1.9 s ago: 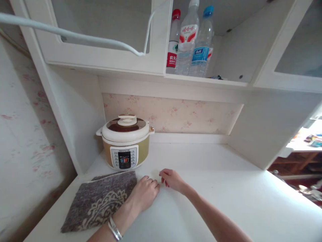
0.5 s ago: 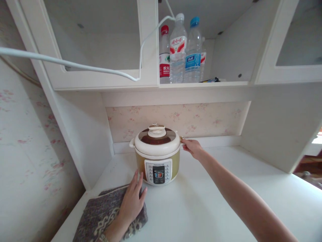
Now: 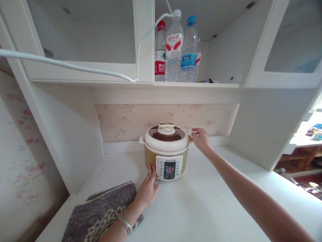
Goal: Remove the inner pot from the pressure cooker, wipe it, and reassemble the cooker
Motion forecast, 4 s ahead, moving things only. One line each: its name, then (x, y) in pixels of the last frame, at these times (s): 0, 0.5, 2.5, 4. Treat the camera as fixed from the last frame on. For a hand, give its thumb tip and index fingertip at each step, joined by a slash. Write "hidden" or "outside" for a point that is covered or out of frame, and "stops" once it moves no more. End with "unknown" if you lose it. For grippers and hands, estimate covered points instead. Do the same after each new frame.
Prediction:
gold and white pressure cooker body: (167, 161) (172, 158) stops
white and brown cooker lid: (167, 136) (166, 137) (222, 151) (223, 161)
left hand: (157, 183)/(154, 166) (155, 184)/(155, 166) (155, 183)/(157, 168) (155, 152)/(154, 148)
right hand: (191, 134)/(190, 130) (159, 125)/(161, 124) (224, 156)/(223, 154) (226, 180)/(222, 174)

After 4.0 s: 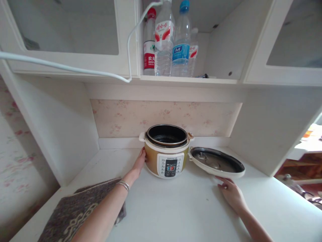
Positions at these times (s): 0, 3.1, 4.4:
gold inner pot with black lining: (167, 136) (82, 151) (95, 164)
gray patterned cloth: (80, 212) (80, 212) (149, 216)
left hand: (146, 149)/(146, 145) (70, 151)/(57, 155) (86, 167)/(82, 169)
right hand: (219, 182)/(216, 176) (143, 174)/(144, 177) (152, 213)/(143, 198)

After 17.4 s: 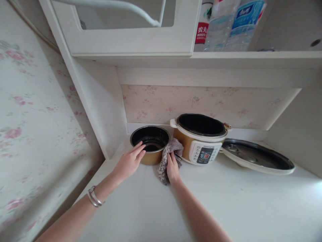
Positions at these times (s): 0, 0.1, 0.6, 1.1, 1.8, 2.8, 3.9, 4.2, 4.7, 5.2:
gray patterned cloth: (169, 158) (170, 157) (169, 157) (169, 158) (170, 157) hidden (139, 172) (159, 173) (184, 178) (193, 111)
left hand: (144, 152)/(147, 145) (139, 150)/(141, 142) (147, 148)/(149, 146) (138, 149)/(139, 147) (142, 148)/(144, 147) (136, 144)/(139, 141) (137, 147)/(138, 144) (156, 165)/(153, 155) (192, 166)/(188, 160) (198, 98)/(196, 102)

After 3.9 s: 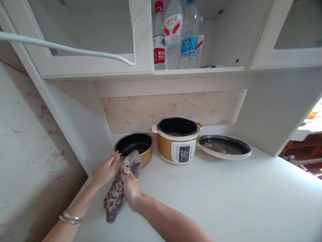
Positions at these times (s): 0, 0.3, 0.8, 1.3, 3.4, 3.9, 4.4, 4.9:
gray patterned cloth: (121, 183) (139, 179) (162, 179) (164, 118) (186, 131) (192, 127) (182, 130) (173, 132)
left hand: (119, 158)/(121, 155) (135, 171)/(135, 163) (169, 166)/(167, 161) (165, 107)/(166, 110) (197, 130)/(195, 129) (191, 133)/(195, 133) unknown
right hand: (123, 172)/(121, 166) (141, 165)/(133, 164) (177, 159)/(169, 156) (186, 176)/(181, 184) (184, 182)/(181, 188) (184, 183)/(183, 190) (185, 184)/(186, 192) (185, 184)/(185, 193)

